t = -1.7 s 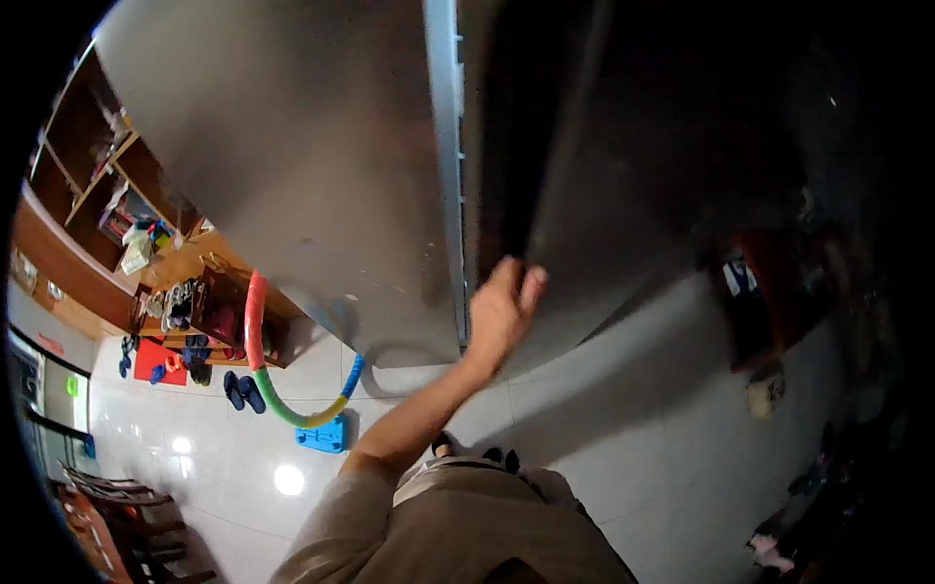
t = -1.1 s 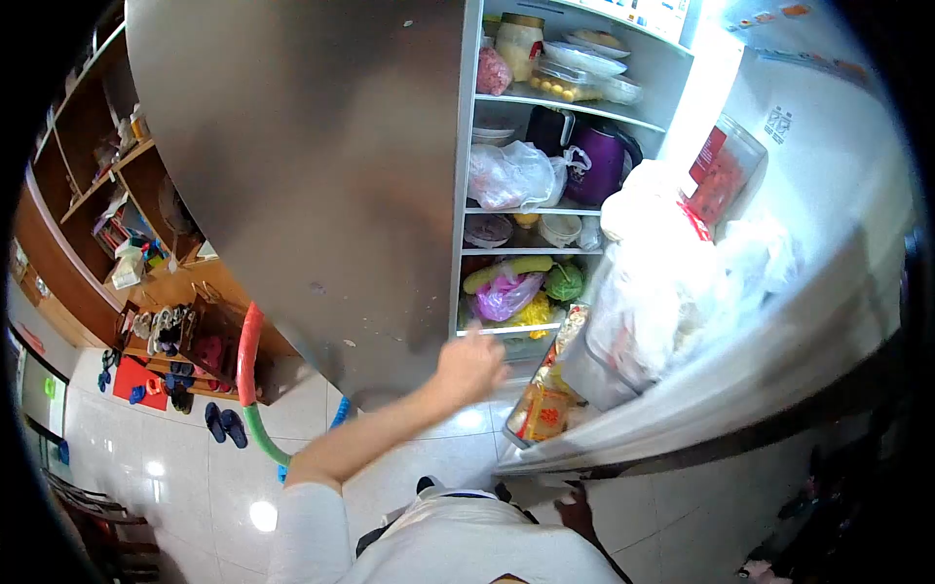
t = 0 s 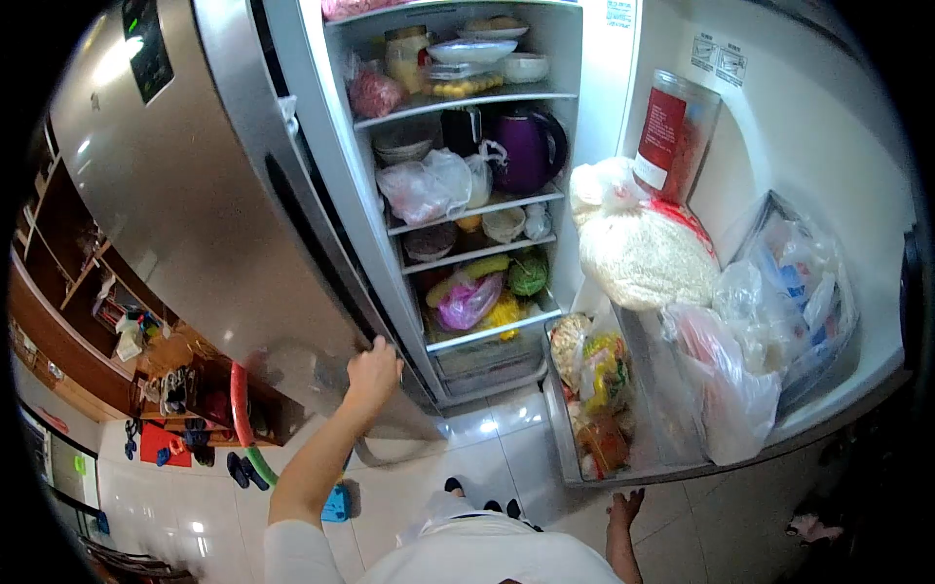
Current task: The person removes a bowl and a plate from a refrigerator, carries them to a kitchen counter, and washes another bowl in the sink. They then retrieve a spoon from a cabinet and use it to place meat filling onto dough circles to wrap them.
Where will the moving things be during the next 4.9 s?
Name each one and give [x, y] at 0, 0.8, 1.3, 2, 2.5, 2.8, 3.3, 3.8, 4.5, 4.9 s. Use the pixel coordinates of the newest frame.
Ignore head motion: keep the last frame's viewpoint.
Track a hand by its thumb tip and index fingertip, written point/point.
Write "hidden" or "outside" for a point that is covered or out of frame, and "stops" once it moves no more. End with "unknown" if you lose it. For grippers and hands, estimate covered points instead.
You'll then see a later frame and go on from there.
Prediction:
refrigerator door with storage bins: [730, 277] [699, 246] stops
steel freezer door with display: [234, 234] [229, 174] [252, 155] [260, 167] stops
blue-rimmed plate of dark filling: [472, 51] [467, 53] [469, 57] [492, 79] [490, 227] [485, 232] [457, 283] [453, 313] stops
white plate of minced meat: [403, 145] [403, 145] [403, 145] [403, 145] [403, 145] [403, 145] [403, 145] [403, 145] [412, 145] [438, 195]
sheet of clear cling film: hidden [468, 49] [469, 53] [493, 77] [490, 222] [485, 228] [456, 278] [452, 306] stops
sheet of clear cling film: hidden hidden hidden hidden hidden hidden hidden hidden [412, 145] [438, 195]
left hand: [400, 364]/[388, 360] [407, 356]/[392, 355] [413, 327]/[398, 327] [426, 300]/[423, 296] [477, 235]/[467, 232] [474, 243]/[461, 237] [424, 294]/[435, 298] [419, 317]/[432, 317] stops
right hand: [615, 498]/[634, 489] [509, 40]/[504, 61] [504, 44]/[496, 54] [534, 89]/[528, 88] [533, 234]/[532, 215] [528, 240]/[527, 225] [490, 258]/[492, 262] [424, 148]/[431, 150] [432, 147]/[426, 155] [474, 213]/[470, 207]

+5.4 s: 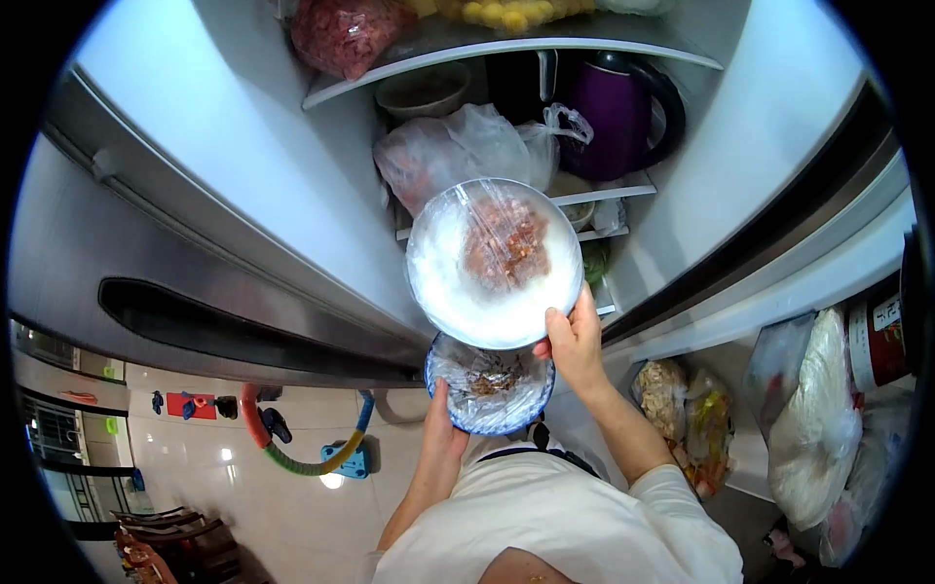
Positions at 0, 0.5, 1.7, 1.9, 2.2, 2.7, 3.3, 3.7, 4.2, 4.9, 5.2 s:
refrigerator door with storage bins: [804, 358] [804, 358] [804, 358] [804, 358] [804, 358] [804, 358] [779, 318] [781, 371] outside outside hidden
blue-rimmed plate of dark filling: [486, 383] [491, 403] hidden hidden hidden hidden hidden hidden hidden hidden hidden
white plate of minced meat: [494, 263] [500, 322] [480, 394] [478, 396] [483, 394] [494, 416] [548, 517] outside outside outside outside
clear plastic dough bag: [539, 150] [539, 150] [530, 137] [532, 119] [589, 168] [651, 493] [750, 502] [734, 523] outside outside [177, 574]
sheet of clear cling film: [486, 383] [492, 408] hidden hidden hidden hidden hidden hidden hidden hidden hidden
sheet of clear cling film: [494, 255] [500, 313] [479, 386] [478, 388] [483, 387] [495, 410] [545, 507] outside outside outside outside
right hand: [554, 310]/[553, 281] [562, 345]/[551, 318] [526, 129]/[537, 129] [544, 105]/[548, 101] [624, 141]/[623, 136] [679, 494]/[686, 480] [772, 489]/[774, 475] [761, 500]/[766, 483] outside outside [169, 563]/[175, 562]

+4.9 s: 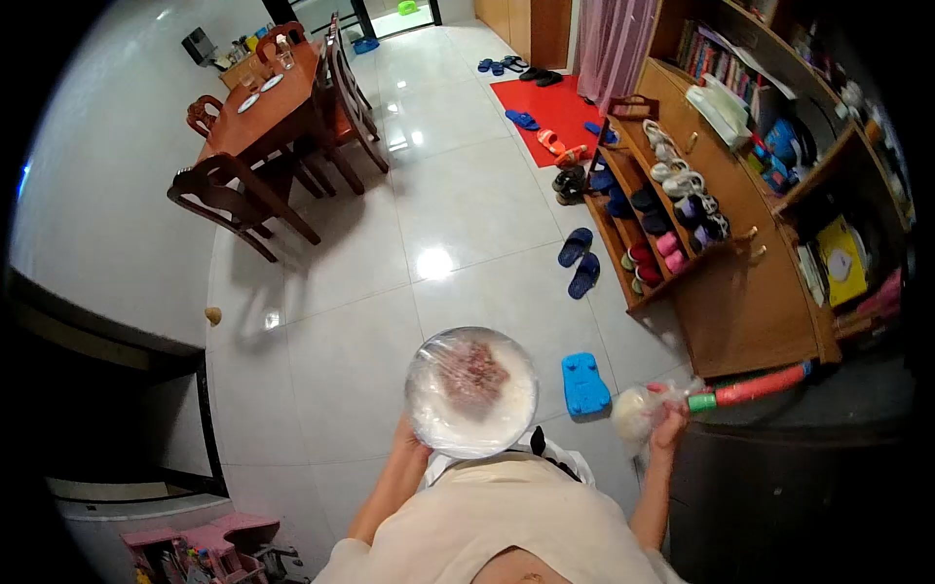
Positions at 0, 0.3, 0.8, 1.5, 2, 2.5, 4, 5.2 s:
white plate of minced meat: [472, 393] [409, 238] [415, 78] [409, 25] outside outside outside outside
clear plastic dough bag: [643, 412] [536, 209] [505, 73] [460, 3] outside outside outside outside
sheet of clear cling film: [472, 387] [409, 234] [415, 76] [409, 24] outside outside outside outside
left hand: [423, 389]/[435, 381] [374, 237]/[387, 232] [391, 81]/[400, 81] [394, 26]/[399, 27] outside outside outside outside
right hand: [668, 405]/[656, 387] [546, 176]/[540, 186] [513, 54]/[512, 59] outside outside outside outside outside

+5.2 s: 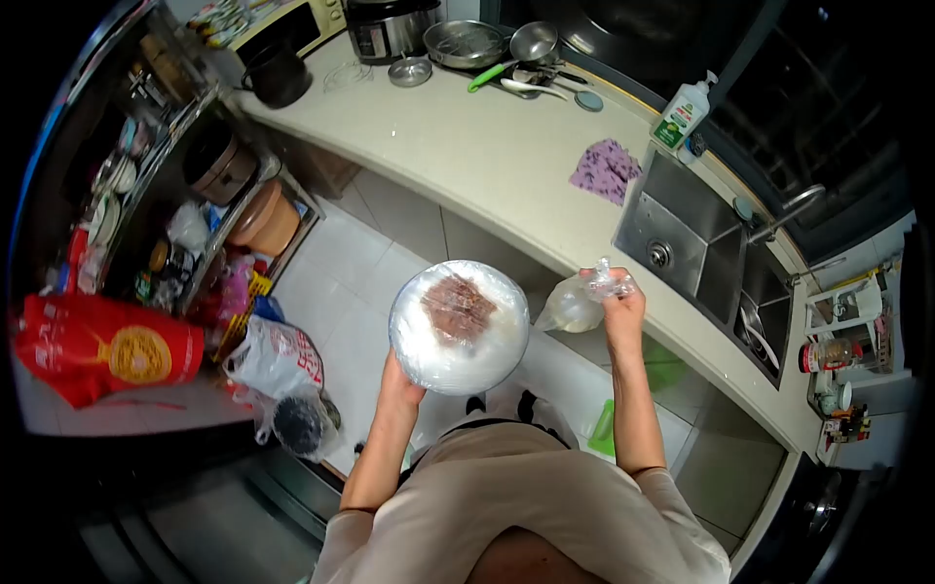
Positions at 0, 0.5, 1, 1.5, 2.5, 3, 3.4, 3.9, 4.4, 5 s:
blue-rimmed plate of dark filling: hidden hidden hidden [361, 135] [355, 126] [353, 116] [355, 114] [358, 114] [364, 110] [359, 101]
white plate of minced meat: [459, 327] [399, 176] [383, 110] [376, 100] [429, 96] stops
clear plastic dough bag: [576, 304] [478, 163] stops
sheet of clear cling film: hidden hidden hidden hidden [359, 129] [357, 120] [353, 126] [350, 108] [355, 104] [370, 90]
sheet of clear cling film: [459, 321] [400, 171] [385, 108] [378, 99] [430, 94] stops
left hand: [413, 324]/[428, 315] [367, 174]/[380, 172] [356, 106]/[371, 107] [351, 105]/[365, 108] [327, 100]/[333, 117] [322, 99]/[328, 111] [324, 103]/[332, 111] [336, 89]/[338, 87] [341, 96]/[345, 94] [350, 67]/[354, 62]
right hand: [599, 284]/[595, 279] [488, 151]/[481, 135] [403, 120]/[426, 113] [387, 106]/[405, 103] [433, 114]/[450, 120] [363, 122]/[370, 126] [371, 120]/[378, 121] [376, 121]/[384, 121] [381, 121]/[390, 119] [384, 99]/[387, 98]

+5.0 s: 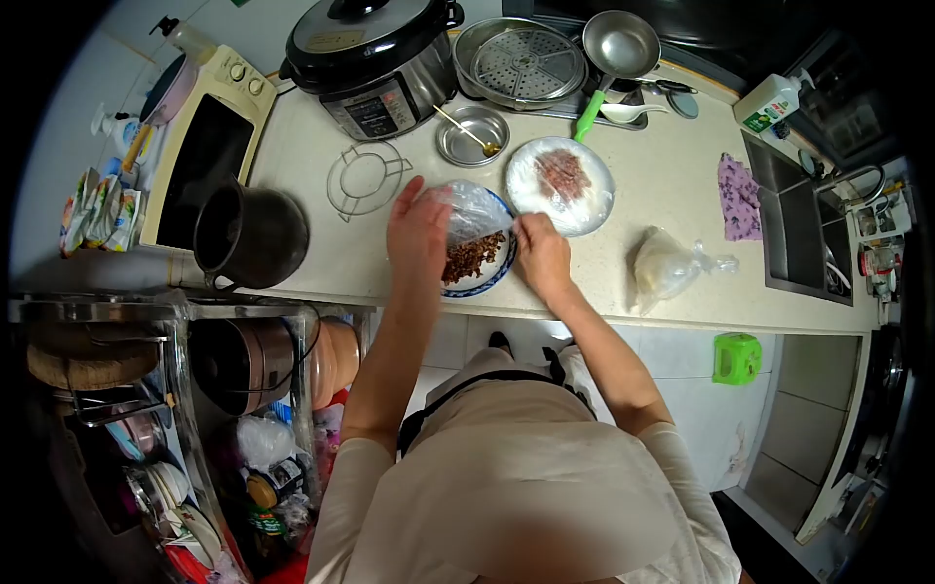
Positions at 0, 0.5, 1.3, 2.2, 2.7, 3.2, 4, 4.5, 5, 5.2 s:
white plate of minced meat: [560, 187] [560, 187] [580, 207] [589, 231] [564, 228] [579, 218] [579, 218] [563, 204] [570, 210] [570, 210]
sheet of clear cling film: [469, 213] [438, 196] [393, 201] stops
sheet of clear cling film: [560, 184] [560, 184] [580, 205] [594, 233] [616, 200] [616, 172] [496, 147] [474, 149] [372, 163] [381, 169]
left hand: [431, 198]/[419, 179] [403, 188]/[399, 198] [325, 241]/[316, 237] [566, 241]/[564, 234] [663, 223]/[662, 217] [604, 171]/[610, 150] [473, 128]/[477, 126] [446, 127]/[452, 126] [353, 165]/[339, 161] [439, 199]/[411, 179]
right hand: [519, 229]/[519, 224] [502, 203]/[505, 204] [615, 244]/[610, 240] [625, 264]/[623, 257] [610, 260]/[604, 249] [644, 204]/[645, 212] [693, 198]/[690, 182] [578, 263]/[582, 256] [690, 254]/[700, 235] [704, 261]/[704, 259]

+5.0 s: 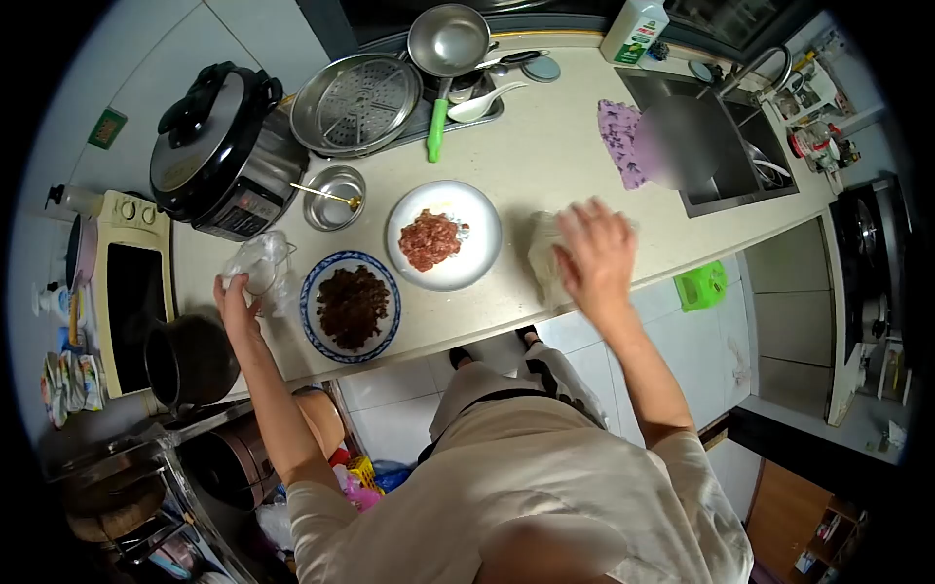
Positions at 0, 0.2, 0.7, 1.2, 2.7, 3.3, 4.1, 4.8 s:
clear plastic dough bag: [552, 260] [562, 252] [590, 247] [596, 239] [600, 243] [601, 231] [627, 217] [652, 207]
left hand: [239, 276]/[229, 273] [308, 287]/[281, 279] [591, 242]/[587, 232] [594, 231]/[591, 225] [586, 237]/[587, 224] [575, 225]/[569, 217] [583, 238]/[580, 212] [586, 227]/[580, 213]
right hand: [561, 245]/[564, 222] [593, 236]/[594, 232] [613, 217]/[611, 218] [630, 226]/[622, 218] [611, 242]/[600, 223] [628, 213]/[628, 212] [669, 187]/[655, 185] [602, 234]/[600, 214]

